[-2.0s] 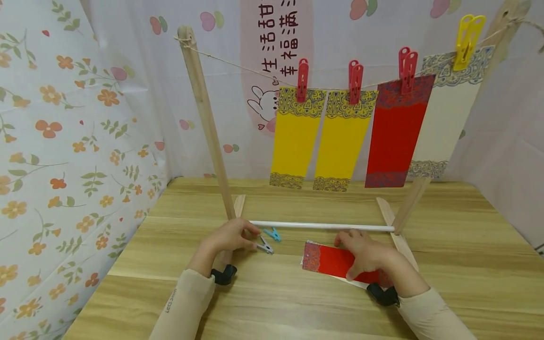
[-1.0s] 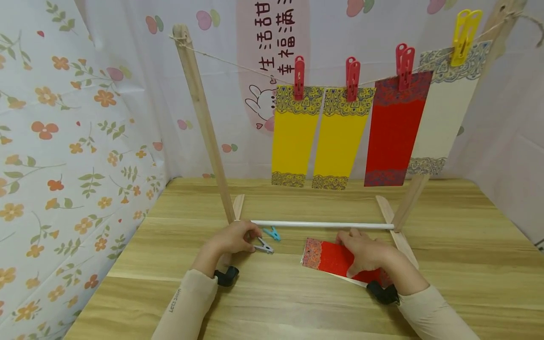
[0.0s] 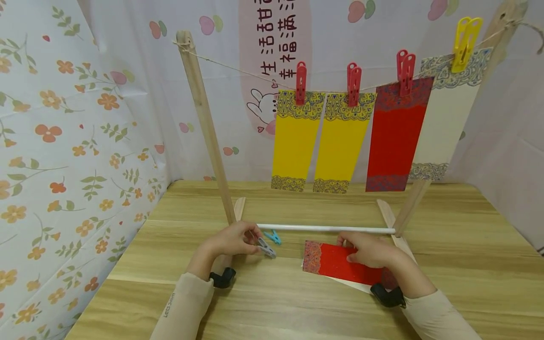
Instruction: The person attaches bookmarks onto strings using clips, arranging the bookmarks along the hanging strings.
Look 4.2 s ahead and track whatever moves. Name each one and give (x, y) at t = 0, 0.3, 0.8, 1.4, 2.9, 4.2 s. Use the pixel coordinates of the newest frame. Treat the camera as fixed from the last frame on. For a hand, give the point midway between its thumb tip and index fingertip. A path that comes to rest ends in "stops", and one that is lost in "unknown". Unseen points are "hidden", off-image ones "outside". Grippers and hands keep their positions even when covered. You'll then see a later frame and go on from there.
red bookmark: (347, 264) (348, 263) (347, 261) (345, 260) (330, 261) (293, 223)
gray clip: (266, 248) (266, 244) (265, 238) (265, 236) (264, 227) (240, 190)
left hand: (262, 247) (261, 245) (262, 240) (266, 238) (265, 226) (238, 189)
right hand: (346, 257) (345, 253) (345, 251) (343, 250) (332, 252) (306, 220)

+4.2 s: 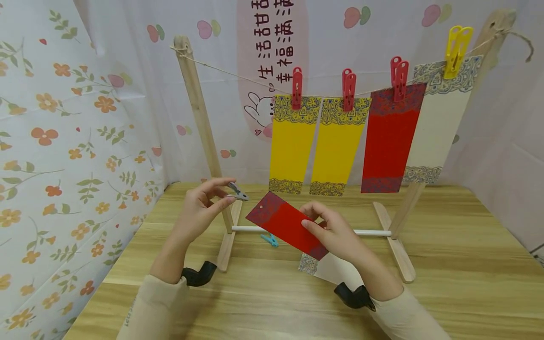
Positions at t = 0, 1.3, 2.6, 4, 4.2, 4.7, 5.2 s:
red bookmark: (290, 225) (276, 172) (267, 145) (267, 145) (268, 146) (266, 145) (261, 147)
gray clip: (237, 193) (212, 113) (237, 79) (244, 88) (247, 92) stops
left hand: (236, 191) (210, 107) (230, 71) (244, 76) (247, 80) (250, 80) (249, 74)
right hand: (302, 222) (292, 168) (284, 141) (284, 142) (285, 141) (283, 141) (278, 149)

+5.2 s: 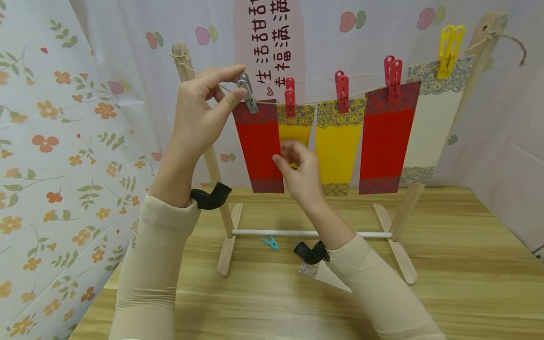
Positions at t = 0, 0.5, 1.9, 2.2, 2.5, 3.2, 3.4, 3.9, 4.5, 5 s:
cream bookmark: (330, 276) (330, 276) (330, 276) (330, 276) (330, 276) (343, 266) (342, 267) (336, 273) stops
left hand: (247, 78) (245, 84) (243, 201) (254, 213) (258, 223) (265, 243) (266, 244) (267, 249) stops
right hand: (277, 151) (289, 170) (337, 220) (335, 232) (333, 244) (338, 265) (338, 268) (337, 277) (336, 285) (335, 286)

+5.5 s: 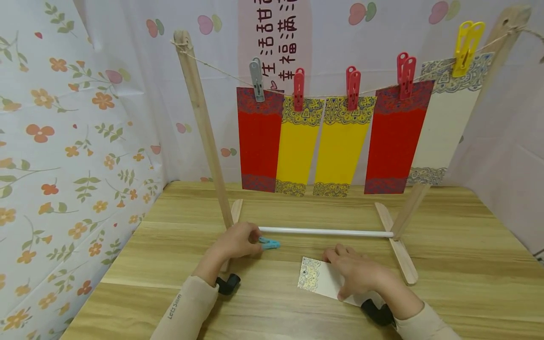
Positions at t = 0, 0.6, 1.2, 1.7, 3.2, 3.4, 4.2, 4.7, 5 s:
cream bookmark: (339, 281) (341, 278) (345, 276) (343, 275) (333, 276) (330, 276) (306, 261) (284, 241) (277, 232)
blue clip: (269, 244) (267, 240) (267, 236) (266, 236) (260, 219) (257, 216) (236, 193) (220, 166) (212, 155)
left hand: (263, 245) (264, 239) (263, 237) (265, 236) (258, 219) (256, 216) (233, 188) (218, 161) (209, 150)
right hand: (335, 285) (334, 268) (335, 263) (333, 262) (321, 264) (321, 263) (302, 250) (288, 232) (283, 221)

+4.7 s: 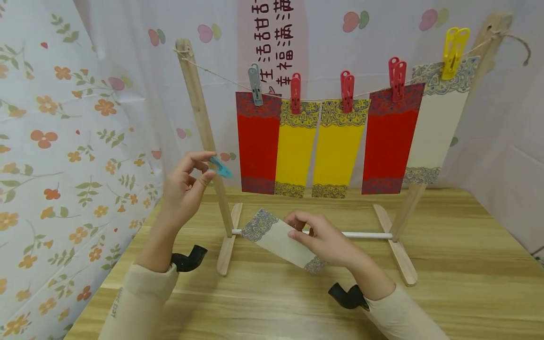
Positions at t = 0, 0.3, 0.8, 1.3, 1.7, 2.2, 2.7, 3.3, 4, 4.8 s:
cream bookmark: (283, 241) (277, 232) (267, 208) (267, 186) (257, 173) (241, 152) (236, 151) (235, 139) (234, 140) (230, 143)
blue clip: (220, 168) (212, 157) (204, 139) (202, 127) (193, 100) (189, 77) (198, 68) (203, 65) (210, 78) (211, 85)
left hand: (218, 163) (209, 152) (201, 135) (201, 123) (189, 93) (182, 68) (196, 61) (200, 53) (209, 63) (211, 71)
right hand: (288, 233) (283, 222) (276, 196) (276, 172) (265, 158) (252, 139) (249, 135) (248, 124) (247, 126) (245, 132)

